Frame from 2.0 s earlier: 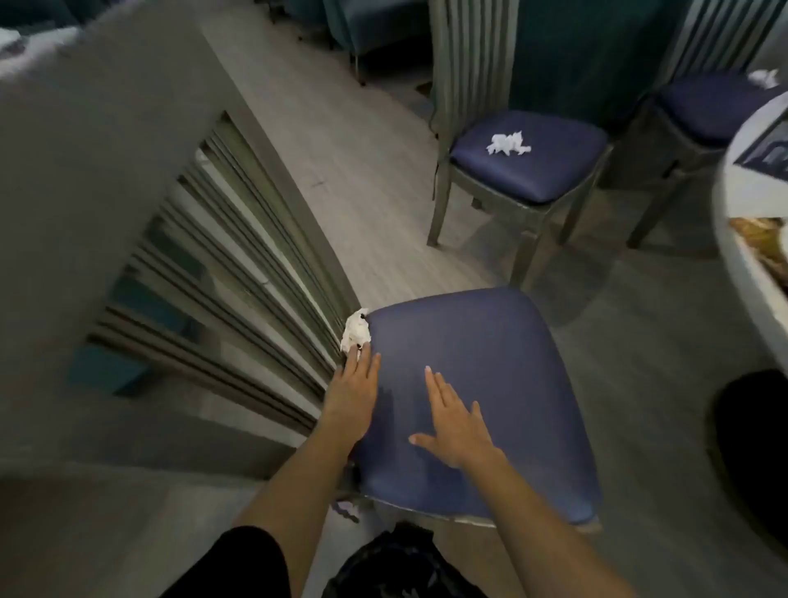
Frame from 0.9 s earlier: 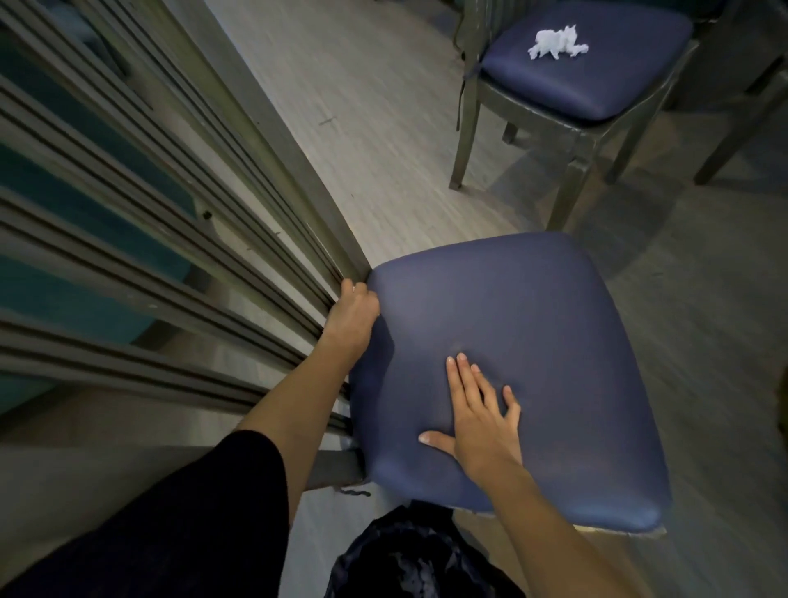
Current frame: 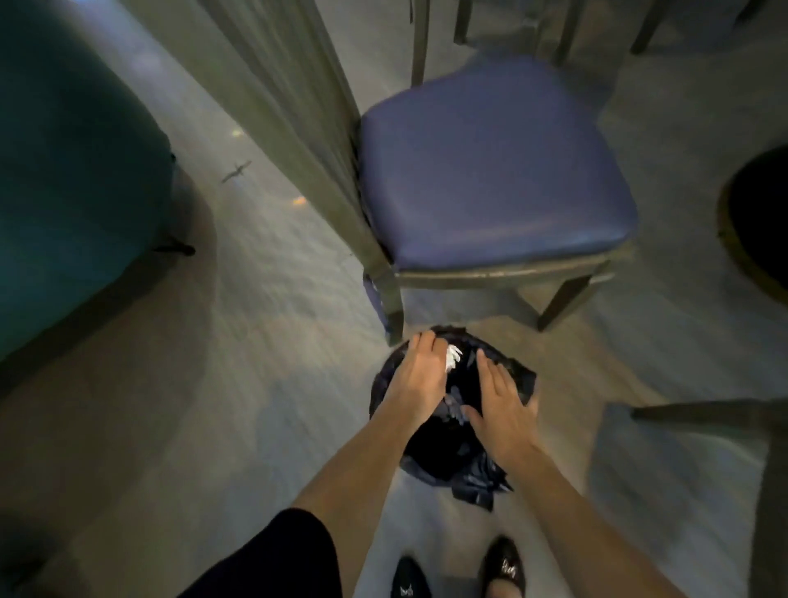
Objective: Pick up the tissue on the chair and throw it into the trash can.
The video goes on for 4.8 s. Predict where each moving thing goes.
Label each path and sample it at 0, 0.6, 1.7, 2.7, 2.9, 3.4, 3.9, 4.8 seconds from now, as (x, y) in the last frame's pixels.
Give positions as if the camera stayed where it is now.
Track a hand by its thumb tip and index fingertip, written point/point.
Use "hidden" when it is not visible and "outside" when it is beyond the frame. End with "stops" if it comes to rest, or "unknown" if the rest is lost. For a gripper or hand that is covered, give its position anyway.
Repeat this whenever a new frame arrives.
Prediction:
crumpled white tissue: (452, 358) (440, 428) hidden hidden hidden hidden hidden hidden
crumpled white tissue: hidden hidden outside outside outside outside (469, 439) hidden
left hand: (441, 380)/(444, 358) (440, 434)/(428, 401) outside outside outside (691, 486)/(725, 429) (423, 485)/(429, 442) (494, 522)/(518, 495)
right hand: (465, 400)/(486, 349) (445, 483)/(457, 437) outside outside outside outside (469, 450)/(467, 433) (558, 552)/(609, 516)

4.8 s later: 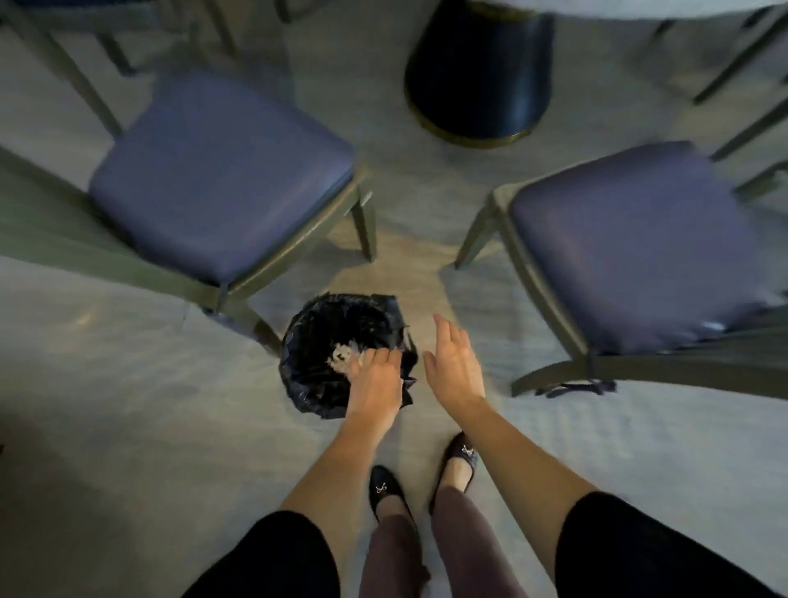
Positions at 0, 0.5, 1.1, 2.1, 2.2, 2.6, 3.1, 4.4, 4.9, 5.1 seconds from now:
left hand: (397, 373)/(399, 349) (567, 511)/(595, 459) outside outside outside outside outside outside outside outside
right hand: (431, 353)/(438, 316) (634, 498)/(677, 449) outside outside outside outside outside outside outside outside

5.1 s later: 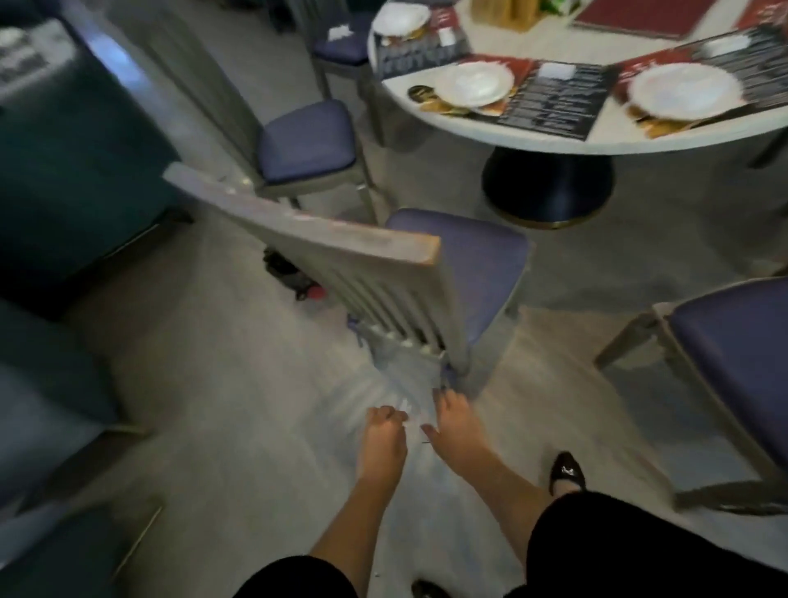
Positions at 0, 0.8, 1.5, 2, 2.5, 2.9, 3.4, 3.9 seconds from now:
crumpled white tissue scraps: (405, 415) (197, 257) (239, 240) (286, 262) hidden hidden hidden hidden
left hand: (394, 440)/(406, 429) (185, 265)/(192, 259) (232, 240)/(237, 236) (278, 267)/(284, 257) (253, 229)/(259, 217) (228, 220)/(235, 200) (247, 332)/(273, 319) (428, 423)/(473, 397)
right hand: (421, 421)/(435, 386) (217, 271)/(222, 239) (252, 247)/(260, 234) (290, 284)/(291, 275) (271, 236)/(284, 220) (238, 223)/(252, 200) (252, 360)/(281, 350) (433, 461)/(490, 461)

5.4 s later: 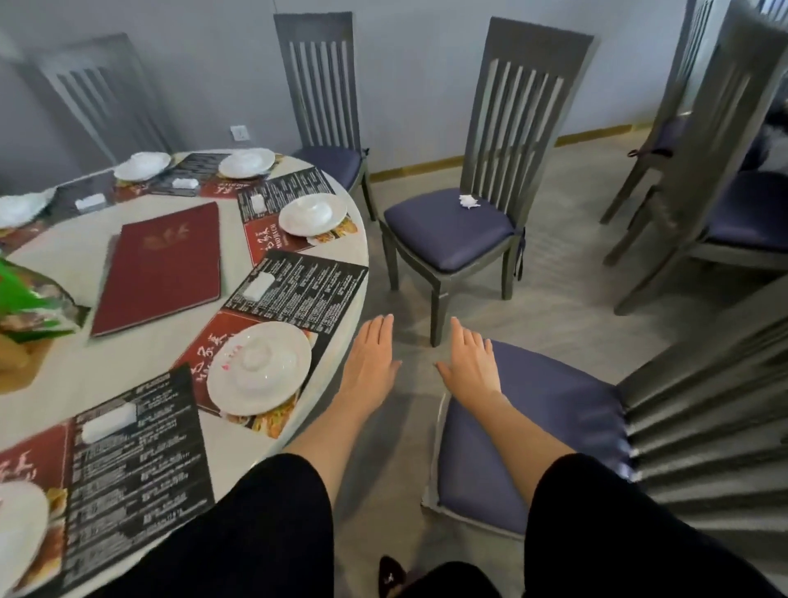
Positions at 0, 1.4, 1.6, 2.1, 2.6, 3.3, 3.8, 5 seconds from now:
crumpled white tissue: (469, 201) (469, 201) (469, 201) (464, 202) (442, 181) (342, 125) (193, 223) outside
left hand: (399, 355)/(386, 309) (440, 191)/(436, 172) (440, 202)/(436, 183) (439, 226)/(436, 208) (430, 200)/(424, 179) (336, 152)/(312, 120) (200, 247)/(152, 216) outside
right hand: (437, 360)/(458, 316) (453, 191)/(457, 177) (453, 197)/(454, 183) (461, 218)/(460, 202) (449, 185)/(444, 184) (349, 133)/(343, 130) (208, 226)/(195, 224) (148, 570)/(133, 592)

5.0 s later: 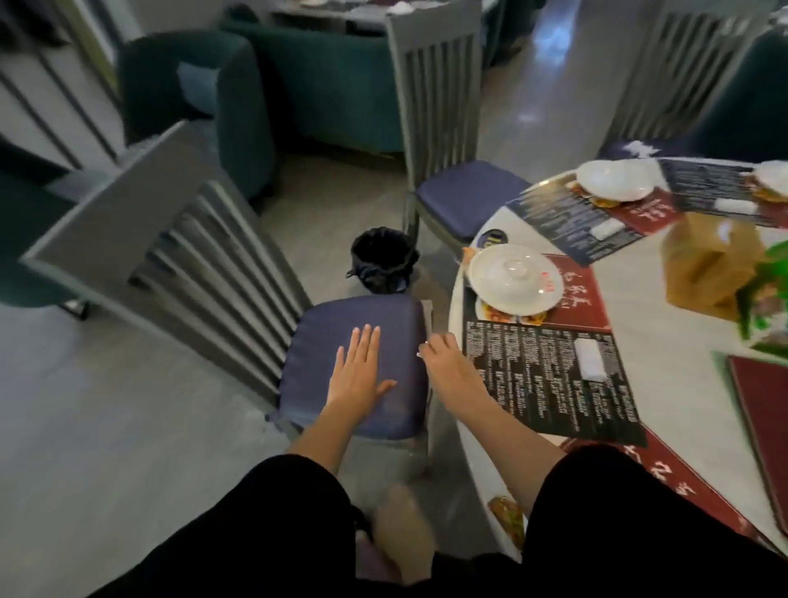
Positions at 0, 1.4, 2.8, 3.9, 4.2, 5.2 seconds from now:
crumpled white tissue: (420, 355) (77, 300) (279, 154) (373, 246) (377, 251) hidden
left hand: (395, 376)/(371, 326) (57, 316)/(31, 272) (258, 158)/(269, 129) (353, 253)/(362, 253) (353, 255)/(359, 257) (351, 115)/(365, 101)
right hand: (437, 370)/(428, 360) (87, 306)/(83, 300) (280, 168)/(291, 159) (372, 249)/(378, 249) (376, 252)/(388, 252) (355, 123)/(372, 113)

